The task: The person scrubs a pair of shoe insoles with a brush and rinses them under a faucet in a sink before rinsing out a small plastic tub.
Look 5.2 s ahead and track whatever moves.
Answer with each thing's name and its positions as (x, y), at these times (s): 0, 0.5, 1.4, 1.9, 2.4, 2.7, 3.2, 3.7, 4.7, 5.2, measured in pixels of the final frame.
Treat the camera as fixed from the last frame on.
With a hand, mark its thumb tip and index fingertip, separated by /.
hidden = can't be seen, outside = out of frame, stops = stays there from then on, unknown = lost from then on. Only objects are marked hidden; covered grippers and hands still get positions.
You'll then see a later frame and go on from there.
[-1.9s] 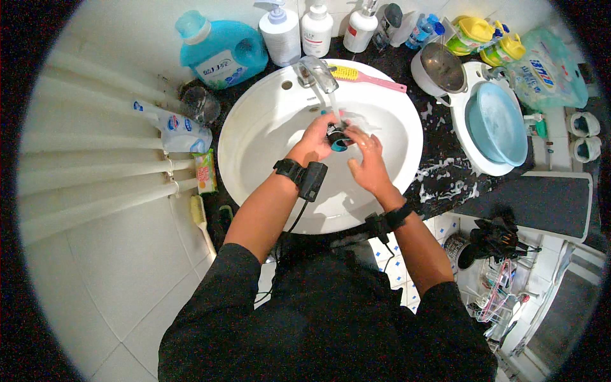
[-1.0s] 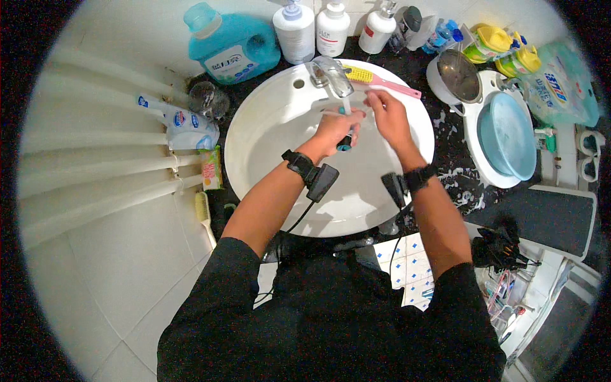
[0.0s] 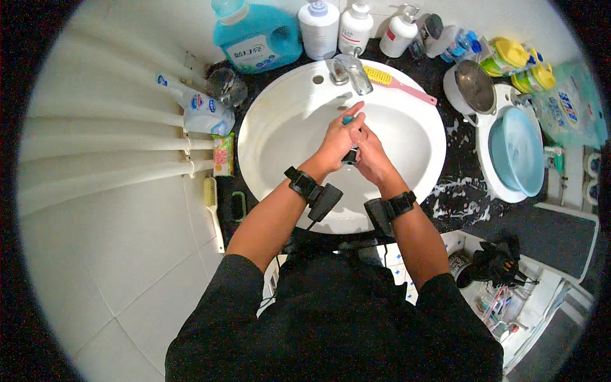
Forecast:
black and teal shoe insole: (350, 149) (364, 158) (379, 157) (452, 224) (486, 310) (477, 335) (464, 338) (455, 356) (464, 358) (481, 365)
left hand: (361, 113)/(365, 107) (368, 121)/(378, 124) (376, 122)/(369, 120) (434, 229)/(443, 210) (471, 304)/(480, 290) (471, 327)/(475, 317) (460, 331)/(460, 320) (450, 346)/(449, 344) (457, 351)/(455, 347) (482, 349)/(482, 347)
right hand: (354, 124)/(347, 118) (373, 123)/(359, 119) (394, 156)/(389, 152) (485, 230)/(482, 225) (502, 320)/(509, 303) (490, 345)/(493, 339) (467, 347)/(468, 343) (455, 360)/(455, 358) (463, 359)/(465, 356) (476, 373)/(478, 372)

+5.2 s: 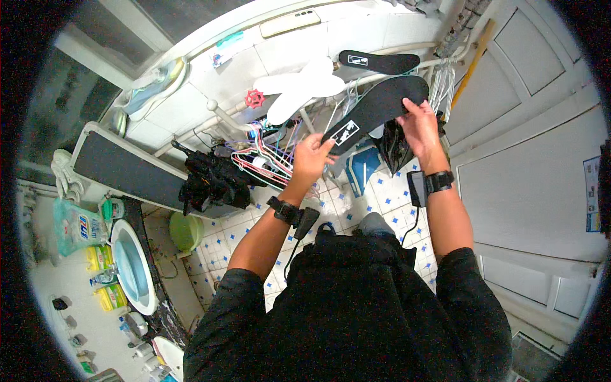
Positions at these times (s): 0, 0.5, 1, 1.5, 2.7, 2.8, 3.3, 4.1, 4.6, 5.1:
black and teal shoe insole: (373, 112) (388, 91) (390, 60) (376, 62) (376, 62) (376, 62) (376, 62) hidden hidden hidden
left hand: (331, 141)/(332, 140) (328, 104)/(333, 93) (342, 84)/(340, 77) (351, 82)/(343, 82) (262, 189)/(260, 182) (247, 218)/(244, 211) (217, 300)/(216, 295) (156, 301)/(156, 296) (149, 291)/(154, 287) (142, 287)/(144, 286)
right hand: (406, 100)/(405, 92) (421, 78)/(425, 80) (415, 43)/(414, 42) (396, 53)/(398, 53) (279, 165)/(275, 166) (257, 192)/(254, 192) (211, 280)/(205, 278) (153, 273)/(153, 273) (137, 249)/(144, 251) (140, 246)/(143, 245)

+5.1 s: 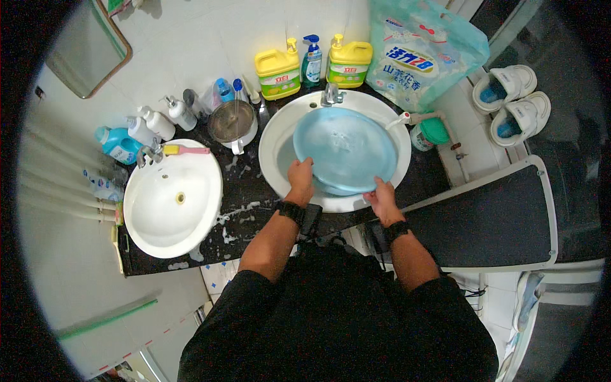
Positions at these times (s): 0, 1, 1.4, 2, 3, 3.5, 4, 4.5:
light blue plastic tub: (345, 150) (334, 151) (331, 151) (324, 152) (311, 154) (304, 153) (294, 148) (283, 129)
left hand: (311, 159)/(311, 161) (302, 157)/(297, 164) (300, 158)/(296, 165) (295, 158)/(290, 164) (281, 163)/(281, 169) (277, 160)/(273, 169) (272, 150)/(259, 157) (294, 130)/(278, 135)
right hand: (378, 176)/(374, 176) (365, 179)/(358, 181) (363, 178)/(356, 179) (358, 178)/(352, 177) (350, 180)/(343, 178) (339, 181)/(332, 178) (323, 183)/(314, 187) (308, 179)/(301, 186)

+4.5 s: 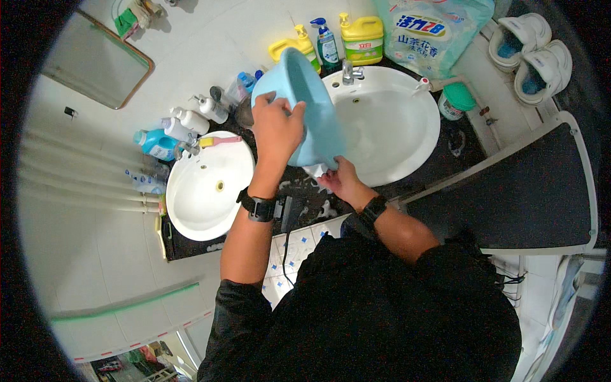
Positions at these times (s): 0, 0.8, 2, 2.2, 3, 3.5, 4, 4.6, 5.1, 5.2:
light blue plastic tub: (301, 110) (329, 78) (194, 198) stops
pink brush with yellow bristles: (220, 140) (220, 140) (220, 140) (220, 140) (250, 138) (213, 174) (221, 177) (218, 169) (189, 158) (175, 165)
left hand: (301, 106)/(288, 114) (377, 104)/(368, 96) (183, 223)/(189, 220) (184, 222)/(188, 220) (183, 210)/(187, 220) (206, 158)/(215, 159) (214, 155)/(221, 156) (215, 155)/(223, 154) (191, 158)/(192, 154) (181, 162)/(179, 156)
right hand: (334, 157)/(328, 164) (318, 144)/(296, 140) (239, 167)/(242, 168) (215, 142)/(216, 143) (251, 138)/(256, 130) (211, 177)/(212, 182) (209, 178)/(211, 182) (217, 181)/(215, 172) (214, 185)/(216, 177) (212, 190)/(214, 182)

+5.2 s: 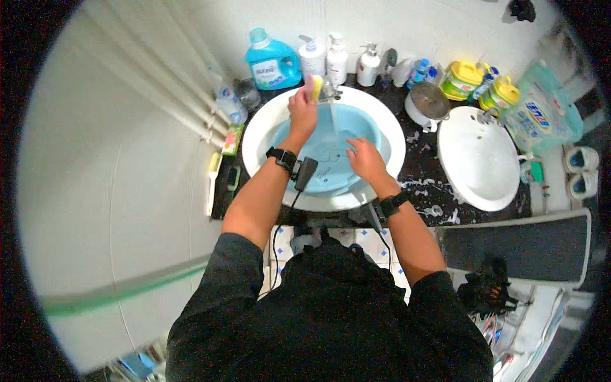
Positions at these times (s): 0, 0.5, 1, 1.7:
pink brush with yellow bristles: (311, 95) (226, 192) (227, 179) (224, 188)
left hand: (319, 97)/(314, 88) (222, 185)/(227, 190) (225, 177)/(221, 177) (262, 140)/(261, 142)
right hand: (355, 150)/(355, 141) (352, 167)/(351, 161) (364, 171)/(362, 165) (383, 164)/(392, 162)

